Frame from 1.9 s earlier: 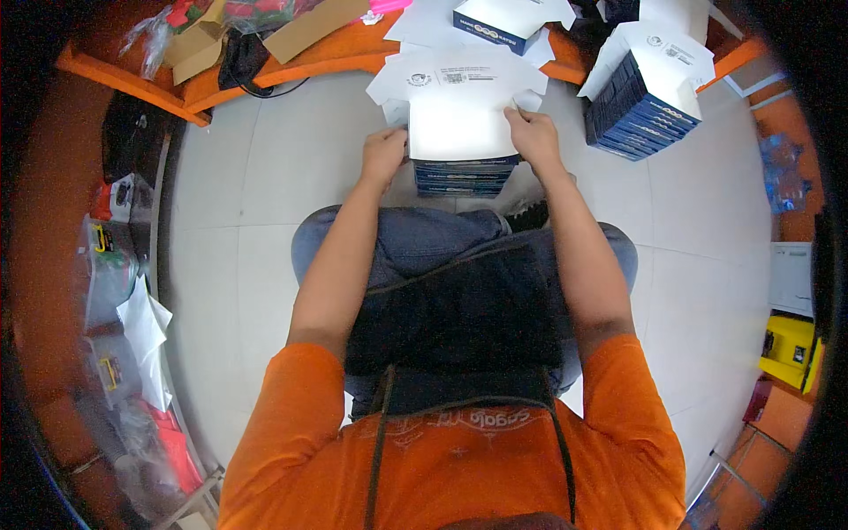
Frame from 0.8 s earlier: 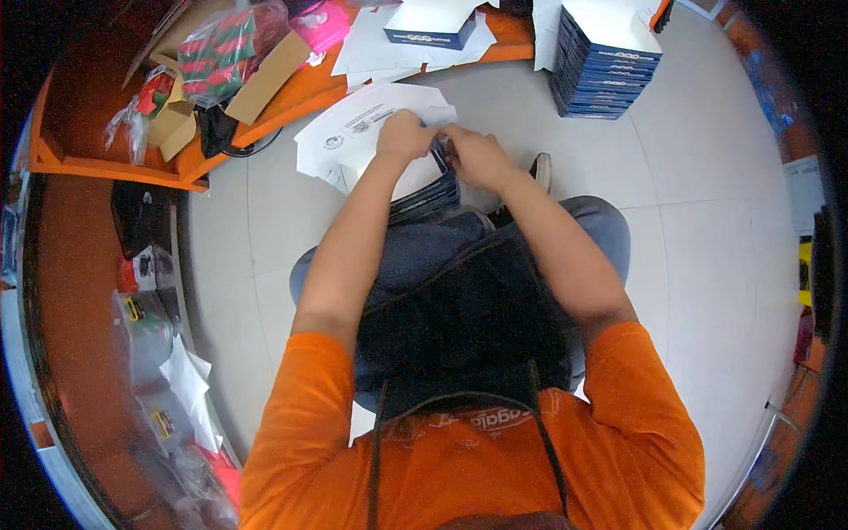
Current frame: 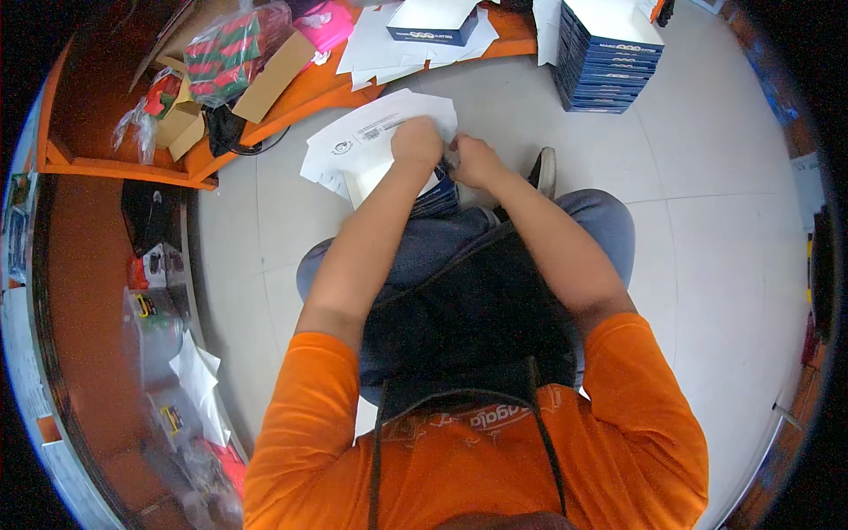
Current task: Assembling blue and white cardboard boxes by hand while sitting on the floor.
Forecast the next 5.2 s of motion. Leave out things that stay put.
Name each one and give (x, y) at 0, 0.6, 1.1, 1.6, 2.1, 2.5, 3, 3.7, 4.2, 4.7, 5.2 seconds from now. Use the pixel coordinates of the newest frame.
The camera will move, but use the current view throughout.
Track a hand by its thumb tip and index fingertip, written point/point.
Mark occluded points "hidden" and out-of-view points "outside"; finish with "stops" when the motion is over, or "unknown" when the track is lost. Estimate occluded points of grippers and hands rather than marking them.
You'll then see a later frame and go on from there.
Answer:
stack of nested blue and white boxes: (435, 196) (412, 202) (412, 205) (422, 185) (392, 204) (404, 204) (404, 204) (404, 204) (413, 197) (421, 197) (423, 199)
blue and white cardboard box: (378, 152) (396, 156) (403, 166) (419, 148) hidden hidden hidden hidden hidden hidden hidden
blue and white cardboard box: (435, 19) (435, 19) (435, 19) (443, 9) (413, 126) (405, 126) (406, 114) (392, 126) (367, 136) (369, 148) (370, 148)
left hand: (433, 132)/(427, 132) (381, 139)/(354, 157) (364, 177)/(362, 187) (375, 157)/(369, 172) (331, 148)/(355, 173) (372, 161)/(371, 174) (370, 147)/(373, 163) (357, 159)/(343, 165) (429, 126)/(418, 145) (419, 137)/(412, 147) (424, 132)/(402, 146)
right hand: (454, 168)/(454, 148) (449, 150)/(459, 150) (452, 156)/(460, 158) (463, 42)/(467, 28) (486, 166)/(487, 155) (450, 163)/(455, 140) (457, 129)/(463, 115) (455, 141)/(449, 138) (447, 159)/(442, 140) (449, 166)/(438, 145) (442, 166)/(438, 152)

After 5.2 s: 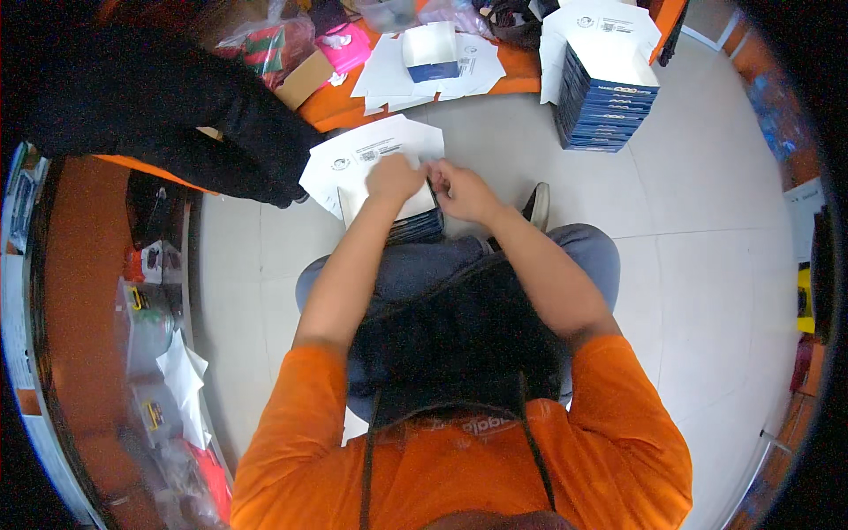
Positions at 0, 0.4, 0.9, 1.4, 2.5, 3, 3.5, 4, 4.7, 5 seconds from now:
stack of nested blue and white boxes: (416, 225) (406, 228) (418, 218) (422, 215) (424, 217) (436, 211) (442, 222) (439, 221) (425, 223) (440, 221)
blue and white cardboard box: (371, 172) (389, 185) (411, 179) (418, 174) hidden hidden hidden hidden hidden hidden
blue and white cardboard box: (431, 50) (431, 50) (431, 50) (400, 6) (407, 147) (403, 158) (391, 165) (384, 161) (385, 161) (394, 166)
left hand: (422, 162)/(401, 173) (360, 204)/(353, 216) (373, 196)/(373, 205) (386, 186)/(377, 196) (347, 168)/(363, 176) (377, 160)/(365, 171) (443, 152)/(429, 166) (446, 153)/(428, 149) (453, 163)/(430, 167) (445, 209)/(432, 207)
right hand: (437, 195)/(434, 182) (432, 195)/(441, 190) (465, 87)/(484, 92) (469, 19)/(470, 18) (449, 142)/(465, 132) (454, 151)/(455, 145) (460, 170)/(455, 157) (462, 175)/(458, 155) (454, 192)/(460, 166) (454, 191)/(458, 164)

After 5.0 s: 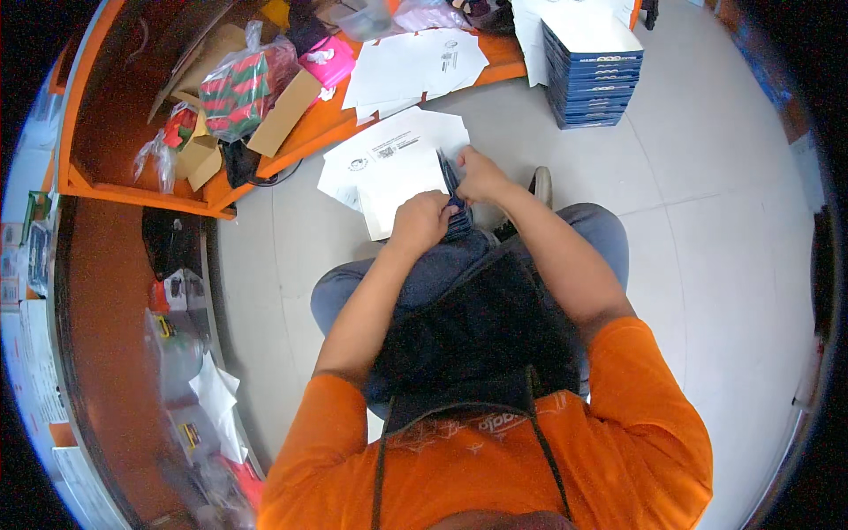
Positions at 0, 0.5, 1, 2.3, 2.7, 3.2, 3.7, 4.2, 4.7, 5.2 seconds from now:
stack of nested blue and white boxes: (453, 223) (458, 227) (426, 234) (438, 207) (453, 201) (456, 203) (433, 197) (436, 217) (425, 219) (425, 219)
blue and white cardboard box: (400, 175) (410, 175) (408, 183) (439, 183) (446, 179) (453, 174) (425, 167) hidden hidden hidden
blue and white cardboard box: hidden hidden hidden hidden hidden hidden (464, 98) (441, 127) (424, 139) (408, 147)
left hand: (456, 210)/(444, 210) (450, 210)/(447, 203) (378, 199)/(365, 210) (389, 179)/(388, 202) (399, 180)/(399, 195) (417, 179)/(405, 190) (397, 167)/(394, 174) (412, 170)/(409, 163) (393, 172)/(395, 172) (368, 179)/(360, 183)
right hand: (463, 192)/(463, 164) (467, 190)/(468, 167) (461, 190)/(463, 185) outside unknown

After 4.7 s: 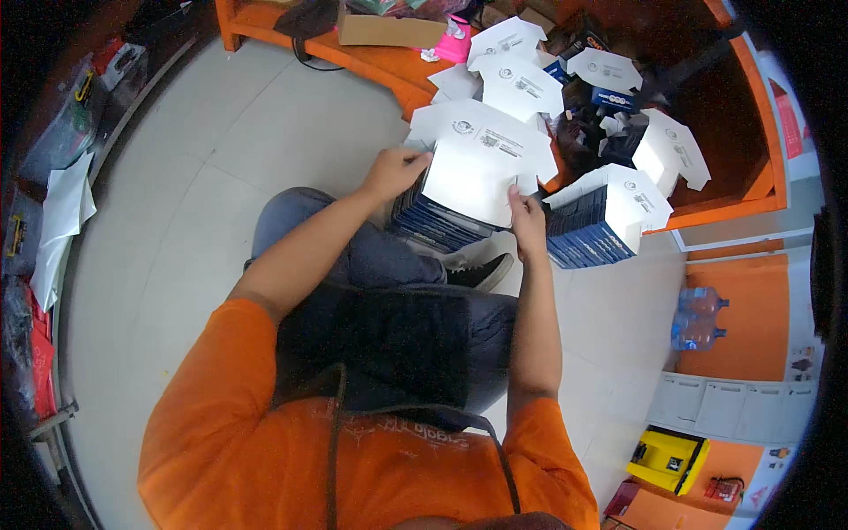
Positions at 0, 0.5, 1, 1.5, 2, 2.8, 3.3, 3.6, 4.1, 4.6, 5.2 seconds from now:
stack of nested blue and white boxes: (441, 223) (441, 223) (432, 220) (431, 221) (426, 227) (417, 218) (419, 217) (419, 226) (410, 220) (412, 219) (381, 202)
blue and white cardboard box: (474, 164) (459, 156) (438, 150) (428, 145) (415, 150) (429, 179) (420, 180) hidden hidden hidden hidden
blue and white cardboard box: (519, 90) (519, 90) (519, 90) (519, 90) (519, 90) (514, 104) (518, 138) (460, 161) (441, 154) (422, 142) (396, 122)
left hand: (435, 162)/(429, 160) (416, 147)/(400, 141) (484, 185)/(462, 187) (468, 181)/(455, 183) (470, 180)/(454, 174) (391, 151)/(392, 138) (394, 156)/(392, 144) (391, 161)/(395, 149) (395, 136)/(383, 138) (470, 168)/(453, 171) (443, 152)/(425, 150)
right hand: (516, 190)/(513, 200) (494, 202)/(489, 196) (473, 205)/(487, 190) (460, 204)/(478, 186) (459, 201)/(473, 182) (520, 149)/(531, 135) (517, 211)/(521, 203) (473, 226)/(479, 219) (487, 197)/(482, 188) (460, 201)/(467, 185) (415, 192)/(431, 171)

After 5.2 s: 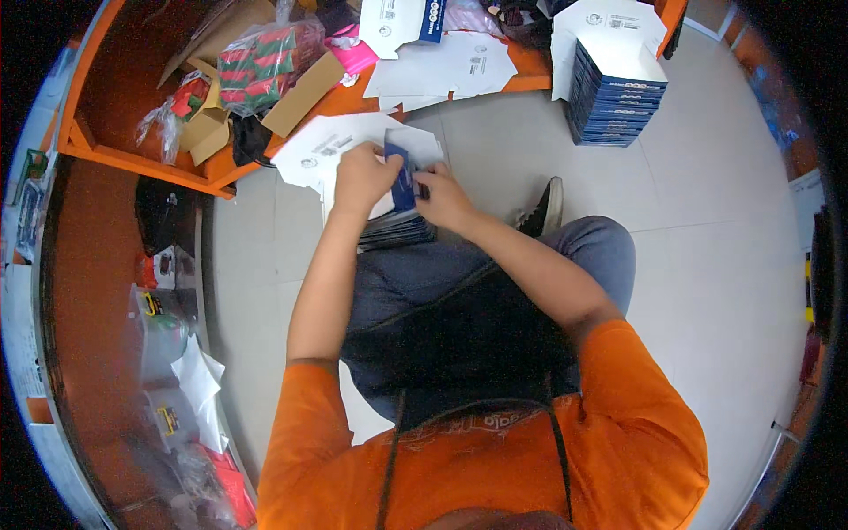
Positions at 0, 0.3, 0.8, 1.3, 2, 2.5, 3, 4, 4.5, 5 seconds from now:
stack of nested blue and white boxes: (398, 229) (398, 230) (404, 228) (398, 234) (403, 230) (435, 228) (435, 201) (414, 240) (429, 235) (429, 235)
blue and white cardboard box: (351, 166) (351, 166) (359, 168) (358, 175) (376, 178) (408, 178) (412, 172) hidden hidden hidden
blue and white cardboard box: (403, 21) (403, 21) (403, 21) (403, 21) (403, 21) (403, 21) (397, 32) (389, 169) (410, 162) (403, 164)
left hand: (397, 157)/(387, 166) (400, 155)/(389, 167) (401, 160)/(397, 158) (408, 167)/(399, 167) (351, 202)/(342, 195) (381, 197)/(377, 192) (389, 201)/(387, 186) (381, 189)/(378, 181) (377, 190)/(378, 185) (344, 178)/(348, 178)
right hand: (415, 200)/(414, 173) (420, 200)/(417, 176) (423, 200)/(423, 177) (417, 200)/(417, 178) (423, 181)/(438, 185) (477, 189)/(493, 186) (443, 22)/(432, 11) (417, 219)/(409, 206) (471, 146)/(480, 130) (473, 162)/(471, 157)

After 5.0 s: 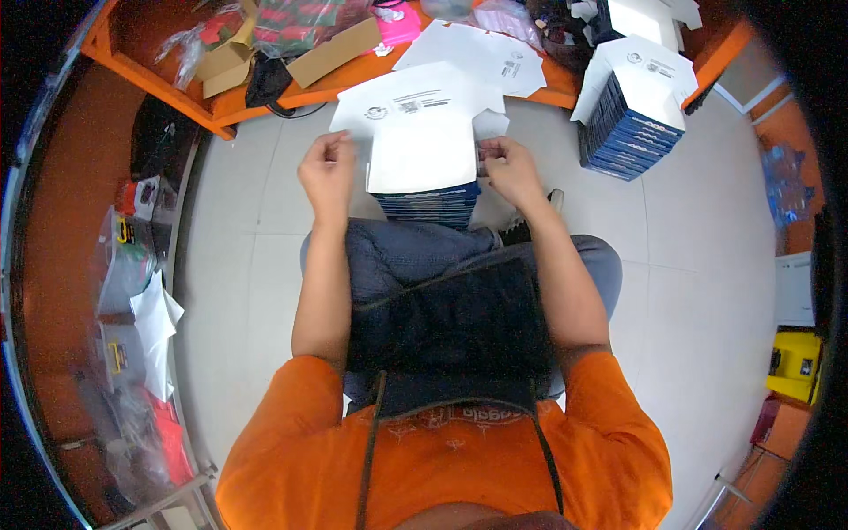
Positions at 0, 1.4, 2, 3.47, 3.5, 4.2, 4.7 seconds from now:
stack of nested blue and white boxes: (427, 208) (413, 207) (418, 208) (423, 197) (426, 198) (420, 197) (400, 194)
blue and white cardboard box: (420, 135) (383, 138) (378, 146) (425, 161) (429, 162) (420, 164) hidden
blue and white cardboard box: (643, 19) (643, 19) (643, 19) (643, 19) (643, 19) outside (413, 126)
left hand: (358, 136)/(360, 137) (429, 142)/(424, 144) (440, 145)/(430, 142) (381, 171)/(363, 175) (384, 168)/(366, 174) (379, 156)/(377, 177) (373, 131)/(373, 127)
right hand: (485, 152)/(482, 147) (443, 187)/(445, 170) (440, 187)/(447, 162) (489, 130)/(502, 126) (514, 103)/(528, 102) (492, 10)/outside (397, 197)/(402, 175)

